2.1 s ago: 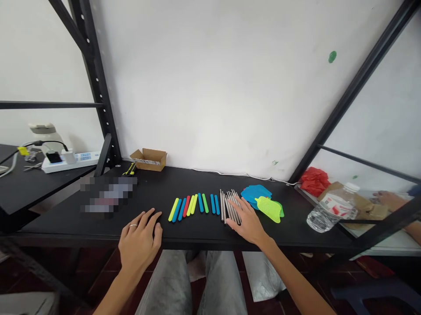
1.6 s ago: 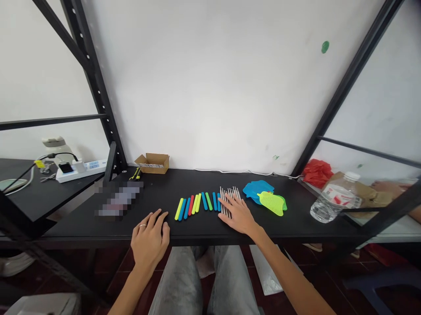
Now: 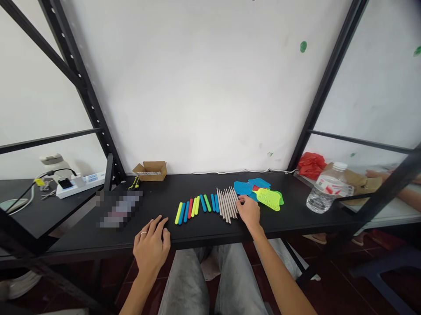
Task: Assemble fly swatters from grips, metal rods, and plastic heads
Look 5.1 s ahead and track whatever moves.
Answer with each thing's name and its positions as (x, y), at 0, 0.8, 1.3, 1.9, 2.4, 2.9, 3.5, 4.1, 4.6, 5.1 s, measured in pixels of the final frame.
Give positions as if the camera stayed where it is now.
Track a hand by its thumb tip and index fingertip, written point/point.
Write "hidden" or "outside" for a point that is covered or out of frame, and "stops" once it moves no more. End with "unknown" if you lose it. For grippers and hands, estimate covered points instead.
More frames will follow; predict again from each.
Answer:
yellow-green grip: (178, 213) (178, 213) (178, 213) (177, 207) (195, 219) stops
metal rod: (236, 199) (237, 198) (246, 197) (252, 196) (244, 203) (235, 212) (232, 214) (231, 216) (228, 213) (224, 217)
left hand: (165, 231)/(168, 220) (165, 231)/(168, 220) (175, 221)/(172, 221) (170, 216)/(170, 216) (186, 224)/(189, 219) (188, 225)/(192, 223) (188, 225)/(191, 223) (186, 225)/(190, 223) (185, 222)/(187, 220) (185, 223)/(188, 220)
right hand: (239, 201)/(238, 199) (238, 200)/(237, 199) (247, 193)/(243, 197) (252, 192)/(250, 197) (254, 202)/(246, 202) (241, 210)/(241, 211) (239, 213)/(238, 214) (238, 216)/(236, 214) (239, 212)/(235, 208) (236, 214)/(234, 220)

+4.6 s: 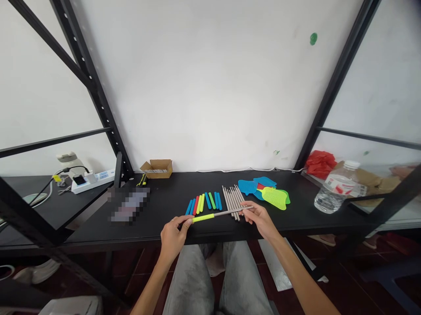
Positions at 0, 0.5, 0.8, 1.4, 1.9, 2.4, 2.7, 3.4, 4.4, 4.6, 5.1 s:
yellow-green grip: (202, 218) (202, 218) (203, 221) (204, 228) (202, 230) (196, 223) stops
metal rod: (233, 211) (229, 214) (229, 218) (227, 221) (224, 223) (216, 211) (215, 211) (217, 213) stops
yellow-green swatter head: (274, 197) (274, 197) (274, 197) (274, 197) (274, 197) (275, 197) (274, 196) (249, 198) (244, 201) stops
left hand: (190, 219)/(192, 217) (190, 219)/(193, 216) (193, 221)/(196, 218) (204, 225)/(206, 221) (208, 228)/(210, 232) (200, 222)/(202, 220) (199, 222)/(201, 220) (201, 222)/(203, 221) (201, 222)/(204, 223) (201, 222)/(203, 227) (200, 221)/(193, 234)
right hand: (244, 210)/(240, 206) (241, 212)/(239, 218) (238, 215)/(238, 224) (234, 217)/(232, 224) (230, 220)/(228, 228) (281, 199)/(293, 198) (276, 202)/(284, 200) (258, 201)/(257, 203) (255, 204)/(251, 202) stops

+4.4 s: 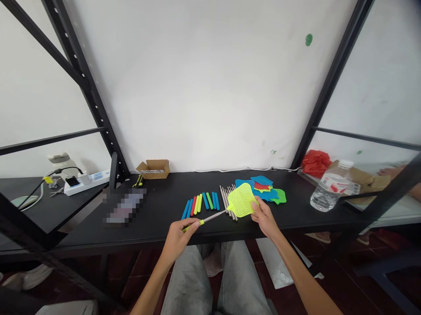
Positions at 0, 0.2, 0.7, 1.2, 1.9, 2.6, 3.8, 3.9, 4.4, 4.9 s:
yellow-green grip: (193, 226) (193, 225) (193, 225) (192, 226) (155, 214) (156, 217) stops
metal rod: (214, 215) (214, 215) (215, 216) (211, 216) (165, 198) (164, 201) stops
yellow-green swatter head: (241, 200) (241, 200) (241, 201) (236, 202) (175, 181) (171, 187) stops
blue grip: (185, 209) (185, 209) (185, 209) (185, 209) (185, 209) (185, 209) (196, 208) (199, 212) (209, 219) (209, 220)
metal rod: hidden hidden hidden hidden (241, 198) (241, 198) (268, 191) (272, 194) (276, 201) (259, 201)
left hand: (199, 223)/(202, 224) (198, 222)/(200, 228) (197, 222)/(191, 235) (197, 222)/(196, 232) (158, 216)/(162, 205) (175, 216)/(174, 209) (189, 215)/(188, 215) (193, 217)/(193, 215) (200, 223)/(201, 220) (200, 223)/(201, 222)
right hand: (252, 203)/(248, 202) (252, 203)/(248, 202) (252, 203)/(248, 203) (246, 205)/(243, 207) (251, 200)/(245, 195) (248, 205)/(247, 204) (259, 198)/(258, 200) (259, 199)/(259, 200) (257, 201)/(255, 200) (254, 199)/(251, 200)

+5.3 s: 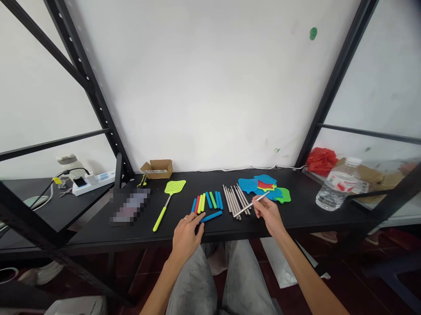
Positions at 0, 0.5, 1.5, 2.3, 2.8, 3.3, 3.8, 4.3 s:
metal rod: (251, 204) (246, 204) (244, 205) (237, 213) (226, 197) (225, 197) (230, 203) (230, 203)
blue swatter head: (247, 185) (247, 185) (247, 185) (247, 185) (247, 185) (247, 183) (258, 194) (262, 202)
left hand: (202, 222)/(206, 215) (201, 223)/(204, 220) stops
right hand: (254, 200)/(252, 200) (256, 199)/(250, 201) (253, 201)/(246, 205) (237, 216)/(231, 211) (252, 188)/(251, 185) (246, 191)/(246, 170) (256, 200)/(265, 187) (271, 197)/(269, 195)

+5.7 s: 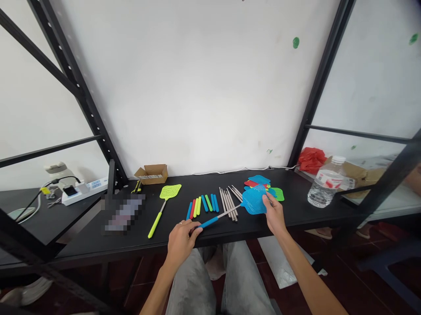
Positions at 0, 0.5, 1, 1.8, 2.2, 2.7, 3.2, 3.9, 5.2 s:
blue grip: (207, 223) (208, 225) (208, 224) (207, 224) (202, 229) (165, 222) (166, 219) (165, 224) (165, 224)
metal rod: (229, 211) (230, 215) (228, 213) (225, 217) (221, 217) (171, 205) stops
blue swatter head: (254, 201) (255, 202) (252, 201) (246, 204) (243, 203) (177, 191) stops
blue grip: (189, 211) (189, 211) (189, 211) (189, 211) (189, 211) (189, 211) (189, 211) (186, 213) (212, 218)
metal rod: (237, 192) (237, 192) (237, 192) (237, 192) (237, 192) (237, 192) (237, 192) (244, 199) (246, 206)
left hand: (201, 226)/(202, 227) (200, 227)/(202, 229) (200, 227)/(201, 229) (199, 227)/(201, 228) (203, 230)/(203, 233) (166, 222)/(163, 223) (182, 221)/(180, 213) (183, 220)/(182, 222) (201, 224)/(202, 226)
right hand: (264, 197)/(263, 191) (263, 196)/(262, 191) (260, 197)/(260, 191) (253, 203)/(253, 193) (252, 200)/(250, 193) (254, 199)/(248, 196) (253, 201)/(251, 199) (247, 207)/(245, 207) (240, 206)/(238, 211)

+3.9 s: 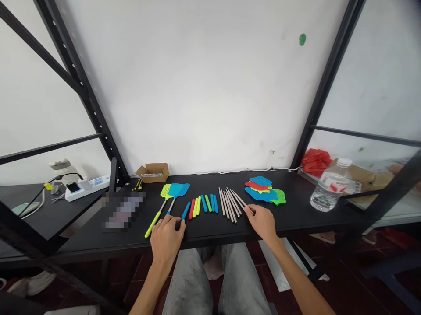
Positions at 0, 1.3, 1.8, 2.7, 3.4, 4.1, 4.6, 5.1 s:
blue grip: (185, 213) (210, 219) (211, 219) (213, 224) (211, 227) (209, 229) (205, 224) (208, 222)
metal rod: (242, 202) (241, 212) (240, 210) (241, 210) (235, 219) (225, 220) (202, 219) (216, 217)
left hand: (182, 220)/(180, 222) (199, 225)/(201, 227) (199, 225)/(201, 227) (200, 227)/(202, 230) (201, 232)/(203, 234) (205, 234)/(208, 232) (198, 225)/(202, 236) (199, 226)/(203, 237)
right hand: (247, 208)/(245, 208) (239, 208)/(237, 212) (241, 206)/(238, 212) (240, 206)/(238, 213) (226, 218)/(219, 221) (222, 222)/(215, 218) (268, 202)/(271, 196) (269, 201)/(269, 202)

